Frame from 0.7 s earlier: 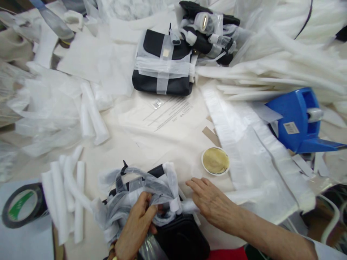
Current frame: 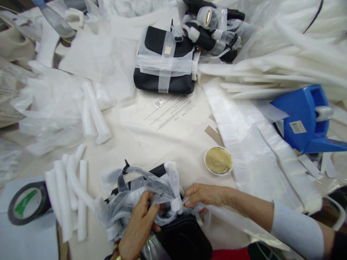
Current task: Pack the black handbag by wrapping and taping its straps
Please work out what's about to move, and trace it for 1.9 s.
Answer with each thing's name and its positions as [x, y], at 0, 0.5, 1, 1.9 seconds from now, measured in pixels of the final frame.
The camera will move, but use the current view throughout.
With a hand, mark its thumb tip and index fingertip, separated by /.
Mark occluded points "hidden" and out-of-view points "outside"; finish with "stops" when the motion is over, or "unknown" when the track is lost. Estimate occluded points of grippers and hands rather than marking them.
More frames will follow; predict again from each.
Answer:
black handbag with wrapped straps: [157, 220] [157, 220] [158, 218] [164, 208]
translucent white wrapping strip: [211, 211] [210, 205] [210, 209] [201, 205]
left hand: [162, 200]/[163, 199] [160, 199]/[161, 200] [159, 203]/[161, 201] [172, 211]/[176, 202]
right hand: [187, 209]/[191, 209] [193, 199]/[196, 203] [198, 208]/[201, 212] [196, 206]/[201, 212]

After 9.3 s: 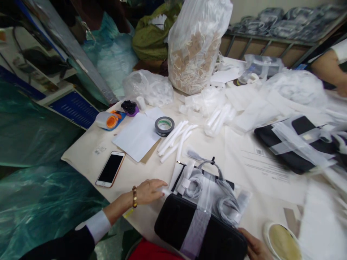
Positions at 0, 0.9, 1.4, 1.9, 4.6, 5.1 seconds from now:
black handbag with wrapped straps: [203, 215] [198, 219] [198, 221] [198, 221] [250, 232] [251, 244]
translucent white wrapping strip: [167, 192] hidden hidden hidden [188, 212] [187, 217]
left hand: [162, 196]/[166, 189] [172, 196]/[173, 197] [170, 217]/[175, 202] [169, 225]/[171, 203] outside/[315, 248] unknown

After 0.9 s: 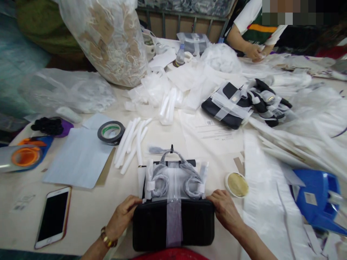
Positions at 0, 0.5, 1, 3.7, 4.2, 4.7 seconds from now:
black handbag with wrapped straps: [174, 209] [176, 211] [176, 212] [206, 193] [202, 200] [196, 209]
translucent white wrapping strip: hidden hidden hidden [138, 227] [136, 234] [133, 241]
left hand: [140, 206]/[143, 206] [141, 230]/[146, 209] [145, 236]/[145, 211] [262, 203]/[243, 187] unknown
right hand: [215, 201]/[207, 207] [219, 210]/[209, 208] [217, 228]/[204, 207] [164, 210]/[155, 214] unknown

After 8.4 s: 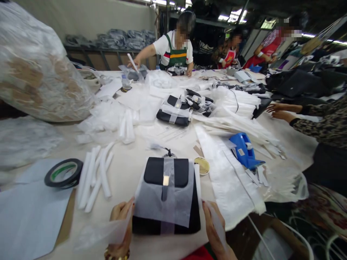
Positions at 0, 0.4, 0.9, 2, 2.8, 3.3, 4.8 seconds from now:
translucent white wrapping strip: [216, 222] [200, 220] [162, 223] [168, 220] [167, 220] [166, 220] [170, 212]
left hand: [130, 205]/[131, 202] [147, 205]/[152, 194] [149, 208]/[152, 197] [152, 210]/[157, 197] [151, 211]/[157, 197] [151, 210]/[156, 199] [153, 209]/[160, 204]
right hand: [204, 210]/[199, 204] [201, 206]/[197, 197] [184, 215]/[189, 219] [195, 207]/[201, 215] [187, 206]/[186, 201] [169, 196]/[166, 199] [210, 196]/[212, 198]

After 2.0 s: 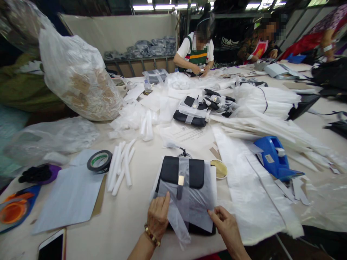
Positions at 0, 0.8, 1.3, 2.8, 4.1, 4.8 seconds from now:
translucent white wrapping strip: [179, 215] [178, 214] [177, 214] [181, 209] [195, 208] [196, 208]
left hand: [165, 203]/[170, 192] [164, 203]/[170, 191] [164, 202]/[169, 193] [166, 202]/[172, 199] [179, 199]/[180, 184] [183, 198]/[182, 187]
right hand: [207, 209]/[214, 219] [199, 205]/[198, 200] [181, 192]/[178, 195] [225, 201]/[228, 204] [200, 209]/[205, 215] [200, 213]/[200, 206]

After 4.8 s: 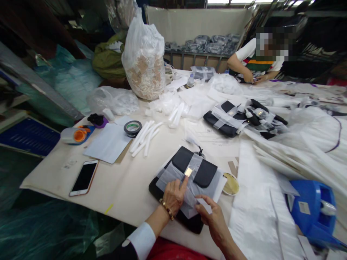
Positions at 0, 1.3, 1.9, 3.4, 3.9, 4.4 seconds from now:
translucent white wrapping strip: [192, 199] [200, 199] [202, 203] [191, 195] [189, 195] [189, 205]
left hand: [184, 187]/[187, 177] [191, 194]/[195, 184] [192, 199]/[196, 187] [198, 220]/[199, 203] [200, 221]/[199, 203] [198, 221]/[201, 206]
right hand: [195, 204]/[197, 200] [203, 198]/[201, 201] [204, 205]/[201, 204] [226, 241]/[220, 244] [215, 230]/[207, 234] [185, 199]/[181, 207]

